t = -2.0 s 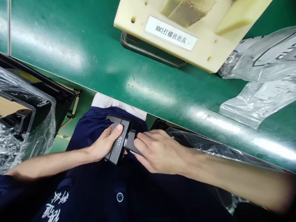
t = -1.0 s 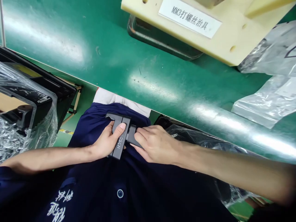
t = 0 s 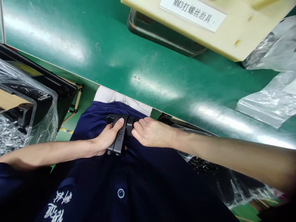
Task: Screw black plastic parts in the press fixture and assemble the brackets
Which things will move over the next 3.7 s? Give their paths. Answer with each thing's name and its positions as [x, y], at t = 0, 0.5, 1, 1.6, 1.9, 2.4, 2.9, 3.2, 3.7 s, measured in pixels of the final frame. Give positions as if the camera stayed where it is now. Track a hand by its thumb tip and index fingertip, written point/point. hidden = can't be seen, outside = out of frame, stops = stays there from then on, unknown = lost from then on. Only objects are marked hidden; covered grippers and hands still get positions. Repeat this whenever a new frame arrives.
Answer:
black Bosch bracket assembly with knob: [120, 133] [119, 133] [118, 132] [119, 135] [115, 130] [118, 131] [117, 128] [115, 125] [117, 128]
left hand: [124, 117]/[124, 129] [123, 115]/[124, 128] [121, 116]/[117, 125] [128, 117]/[122, 127] [124, 113]/[120, 124] [123, 118]/[119, 124] [123, 148]/[120, 135] [124, 148]/[124, 135] [123, 143]/[115, 134]
right hand: [137, 128]/[139, 131] [134, 134]/[136, 134] [128, 140]/[133, 139] [128, 142]/[134, 141] [127, 133]/[132, 131] [129, 133]/[135, 133] [136, 136]/[132, 122] [128, 138]/[127, 121] [127, 140]/[130, 122]

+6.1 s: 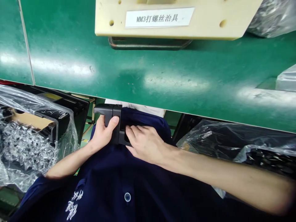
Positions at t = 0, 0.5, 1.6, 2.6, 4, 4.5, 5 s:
black Bosch bracket assembly with knob: [115, 123] [113, 120] [155, 100] [156, 103] hidden hidden hidden
left hand: [117, 116]/[114, 117] [92, 115]/[108, 111] [114, 125]/[120, 121] [136, 111]/[144, 55] unknown
right hand: [128, 140]/[126, 129] [129, 138]/[131, 99] [152, 136]/[157, 101] [174, 126]/[196, 92] unknown

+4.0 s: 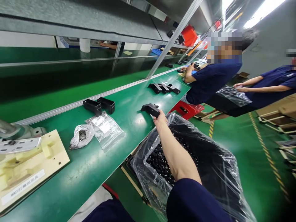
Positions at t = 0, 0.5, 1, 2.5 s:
black Bosch bracket assembly with knob: [151, 110] [156, 101] [160, 98] [115, 76]
right hand: [160, 110]/[158, 113] [163, 101]/[161, 103] [164, 99]/[163, 100] [127, 91]/[127, 91]

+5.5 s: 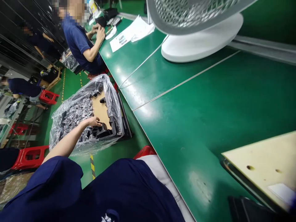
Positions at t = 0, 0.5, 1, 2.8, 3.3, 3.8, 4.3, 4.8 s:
black curved plastic clamp part: [98, 123] [92, 96] [203, 189] hidden outside outside hidden outside
left hand: [102, 122]/[101, 122] [95, 93]/[101, 93] [203, 203]/[241, 191] unknown

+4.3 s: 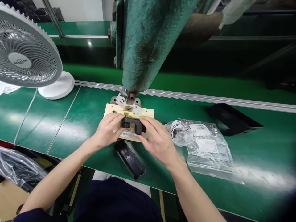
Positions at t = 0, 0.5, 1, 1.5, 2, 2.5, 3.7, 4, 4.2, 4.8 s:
small metal screw: hidden hidden hidden [188, 142] [175, 139] [152, 155] [131, 143] [129, 130] [125, 116] [126, 113]
left hand: [123, 125]/[127, 116] [124, 126]/[129, 118] [122, 132]/[130, 124] [121, 139]/[128, 134] [139, 138]/[145, 139] [145, 155]/[154, 155] [129, 140]/[132, 151] [123, 130]/[126, 133] [119, 114]/[122, 114] [122, 111]/[129, 107]
right hand: [136, 131]/[137, 118] [136, 132]/[136, 121] [172, 137]/[171, 138] [191, 139]/[183, 140] [177, 138]/[175, 139] [152, 154]/[148, 155] [132, 142]/[131, 146] [129, 129]/[129, 134] [125, 114]/[126, 119] [127, 110]/[126, 113]

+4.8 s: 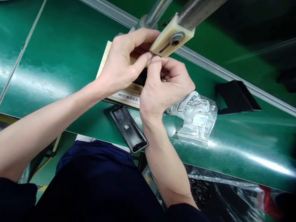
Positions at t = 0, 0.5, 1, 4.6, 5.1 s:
black curved plastic clamp part: [142, 76] [142, 76] [142, 76] [142, 76] [148, 83]
press ram with cream plastic head: [175, 34] [175, 34] [175, 34] hidden [177, 45]
left hand: [148, 52]/[165, 44] [148, 53]/[168, 50] [148, 55]/[167, 52] [84, 100]/[90, 92] [80, 107]/[86, 99]
right hand: [155, 52]/[149, 59] [154, 54]/[156, 66] [157, 54]/[158, 68] unknown

